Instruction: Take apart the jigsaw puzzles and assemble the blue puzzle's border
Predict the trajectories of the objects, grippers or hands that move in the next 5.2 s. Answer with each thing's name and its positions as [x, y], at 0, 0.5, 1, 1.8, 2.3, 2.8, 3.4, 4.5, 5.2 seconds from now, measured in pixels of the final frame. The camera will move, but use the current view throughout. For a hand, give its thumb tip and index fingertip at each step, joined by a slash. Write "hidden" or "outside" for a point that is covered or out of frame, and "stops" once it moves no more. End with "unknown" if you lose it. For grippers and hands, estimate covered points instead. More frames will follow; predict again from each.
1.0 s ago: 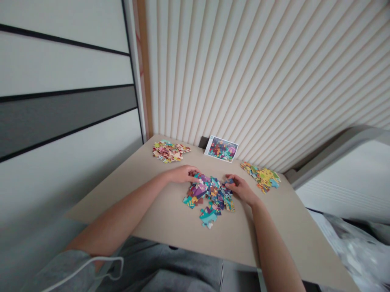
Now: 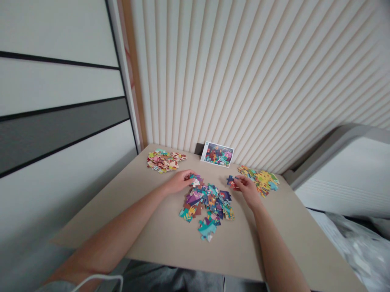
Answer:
purple and white puzzle piece: [196, 180] [197, 181] [197, 180] [204, 183] [202, 183] [205, 188] [239, 196] hidden [240, 195]
navy puzzle piece with red patch: [232, 181] [231, 180] [229, 183] [218, 183] [217, 183] [211, 187] hidden hidden hidden
brown puzzle piece with teal edge: hidden hidden hidden hidden hidden hidden [201, 192] [199, 179] [198, 178]
dark purple puzzle piece: hidden hidden hidden hidden hidden hidden [225, 195] [231, 186] [231, 176]
left hand: [196, 180]/[198, 177] [196, 181]/[198, 177] [197, 180]/[197, 176] [202, 181]/[205, 175] [201, 180]/[203, 169] [208, 190]/[210, 182] [204, 183]/[205, 180] [195, 173]/[196, 171] [195, 171]/[196, 174]
right hand: [235, 180]/[235, 178] [234, 181]/[233, 174] [233, 181]/[231, 180] [222, 184]/[221, 183] [222, 184]/[221, 183] [215, 188]/[214, 186] [243, 192]/[240, 192] [230, 188]/[232, 189] [237, 178]/[235, 174]

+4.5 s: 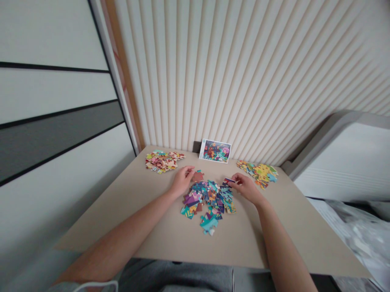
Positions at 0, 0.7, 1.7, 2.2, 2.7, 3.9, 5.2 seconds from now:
dark purple puzzle piece: [230, 181] [230, 171] hidden hidden hidden hidden hidden
turquoise patterned puzzle piece: hidden hidden hidden [227, 188] [227, 187] [232, 183] hidden
dark navy puzzle piece: hidden hidden hidden hidden hidden [226, 190] [236, 186]
left hand: [194, 171]/[195, 169] [194, 169]/[195, 171] [194, 170]/[195, 173] [199, 174]/[197, 169] stops
right hand: [229, 183]/[232, 183] [235, 172]/[234, 168] [234, 188]/[229, 183] [228, 193]/[225, 185] [228, 193]/[228, 186] [235, 181]/[233, 182] [236, 195]/[233, 191]

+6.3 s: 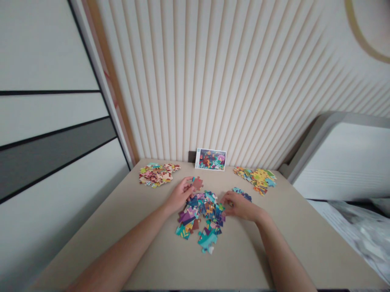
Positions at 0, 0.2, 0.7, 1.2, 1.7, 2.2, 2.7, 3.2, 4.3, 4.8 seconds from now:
dark blue puzzle piece: hidden [219, 218] [219, 216] [221, 201] [224, 194] [232, 195] hidden hidden hidden hidden
blue puzzle piece with orange circle: hidden hidden hidden [210, 208] [210, 208] [210, 208] [212, 207] [214, 194] hidden hidden
blue and pink patterned puzzle piece: hidden hidden hidden hidden hidden hidden hidden hidden [212, 208] [206, 190]
left hand: [195, 187]/[194, 180] [195, 187]/[194, 180] [195, 187]/[194, 179] [195, 186]/[194, 179] [196, 187]/[195, 179] [196, 187]/[195, 180] [196, 187]/[196, 183] [196, 188]/[196, 183] [197, 188]/[195, 188] [200, 195]/[199, 192]
right hand: [223, 214]/[222, 206] [229, 201]/[230, 201] [222, 223]/[219, 212] [224, 201]/[220, 198] [228, 195]/[224, 184] [238, 189]/[235, 189] [216, 214]/[214, 204] [220, 194]/[218, 190] [214, 210]/[213, 204] [212, 194]/[212, 191]

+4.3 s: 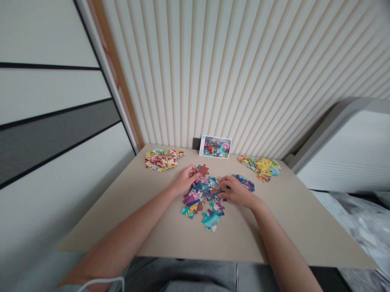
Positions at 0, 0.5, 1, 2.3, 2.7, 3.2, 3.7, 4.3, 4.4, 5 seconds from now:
blue and pink patterned puzzle piece: [216, 192] [210, 175] [205, 173] [204, 171] hidden hidden hidden hidden hidden hidden
blue puzzle piece with orange edge: hidden hidden hidden [215, 191] [210, 179] [207, 176] [204, 170] [203, 170] hidden hidden
light aqua puzzle piece: hidden hidden hidden hidden hidden hidden [215, 183] [218, 173] [214, 175] [203, 170]
right hand: [218, 194]/[217, 189] [216, 179]/[216, 177] [213, 190]/[214, 184] [216, 200]/[214, 191] [216, 183]/[218, 183] [217, 181]/[216, 179] [219, 187]/[218, 181] [222, 177]/[222, 172] [218, 178]/[220, 174] [215, 183]/[215, 179]

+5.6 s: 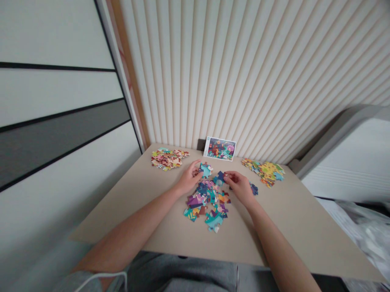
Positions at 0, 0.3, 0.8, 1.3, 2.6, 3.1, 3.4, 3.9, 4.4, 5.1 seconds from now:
indigo puzzle piece: [221, 176] [212, 176] [204, 168] [204, 167] hidden hidden hidden hidden hidden hidden
teal and pink puzzle piece: hidden hidden hidden [213, 186] [206, 172] [208, 174] hidden hidden hidden hidden
teal and white puzzle piece: hidden hidden hidden hidden hidden [214, 195] [210, 181] [202, 168] [203, 170] hidden
magenta puzzle piece: hidden [194, 202] [194, 202] [194, 202] [194, 202] [194, 202] [194, 202] [194, 202] [205, 188] [204, 168]
left hand: [204, 173]/[203, 162] [208, 179]/[211, 172] [204, 172]/[203, 161] [203, 172]/[205, 171] [206, 176]/[206, 173] [206, 176]/[206, 175] [210, 183]/[209, 181] [202, 171]/[201, 169] [204, 172]/[204, 165] [204, 172]/[206, 169]
right hand: [224, 178]/[225, 175] [218, 180]/[219, 181] [219, 185]/[220, 181] [215, 189]/[216, 186] [216, 193]/[217, 189] [216, 197]/[220, 194] [212, 186]/[217, 185] [200, 207]/[198, 194] [210, 193]/[213, 193] [220, 178]/[219, 175]

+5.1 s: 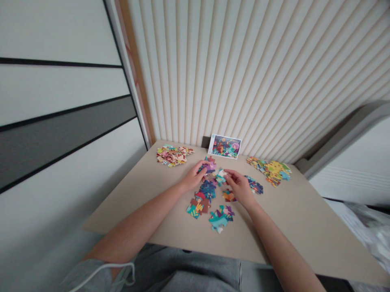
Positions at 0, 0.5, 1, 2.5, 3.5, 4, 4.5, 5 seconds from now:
white and green puzzle piece: [221, 176] [244, 168] [246, 181] hidden hidden hidden hidden hidden
teal and purple puzzle piece: hidden [219, 181] [219, 181] [210, 171] hidden hidden hidden hidden
orange puzzle piece: [229, 195] [229, 195] [229, 195] [229, 195] [208, 168] [204, 165] [199, 162] [180, 179]
bunch of blue and red puzzle pieces: [207, 191] [207, 191] [207, 191] [207, 191] [207, 191] [208, 189] [210, 188] [214, 186]
left hand: [208, 169]/[210, 166] [209, 168]/[208, 168] [209, 169]/[208, 168] [211, 176]/[212, 168] [211, 172]/[212, 166] [207, 168]/[202, 153] [200, 166]/[198, 152] [182, 179]/[178, 172]
right hand: [225, 176]/[223, 172] [248, 170]/[245, 166] [253, 175]/[251, 169] [221, 188]/[219, 176] [218, 183]/[217, 174] [213, 194]/[213, 190] [214, 193]/[216, 186] [218, 184]/[216, 183]

